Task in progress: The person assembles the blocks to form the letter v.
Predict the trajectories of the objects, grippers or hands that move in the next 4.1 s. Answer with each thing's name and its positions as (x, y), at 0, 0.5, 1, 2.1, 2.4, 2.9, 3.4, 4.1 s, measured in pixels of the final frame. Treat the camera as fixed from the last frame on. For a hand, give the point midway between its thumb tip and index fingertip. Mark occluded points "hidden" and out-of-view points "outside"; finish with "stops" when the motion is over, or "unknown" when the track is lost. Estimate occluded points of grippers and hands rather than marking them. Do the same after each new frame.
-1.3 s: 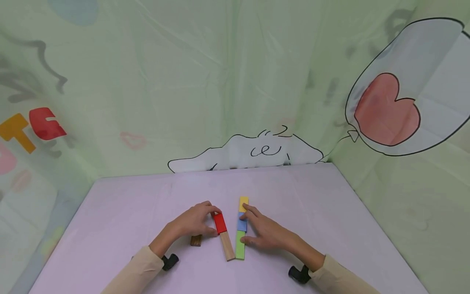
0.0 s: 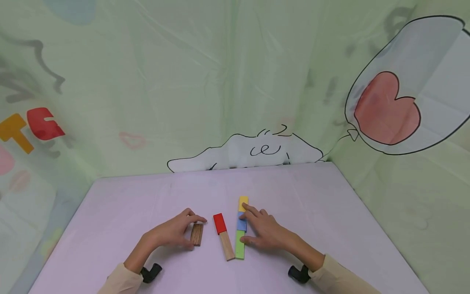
dark brown wooden block: (197, 234) (196, 234) (196, 218) (204, 207) (209, 205) (211, 206) stops
left hand: (211, 234) (208, 234) (209, 219) (217, 208) (221, 206) stops

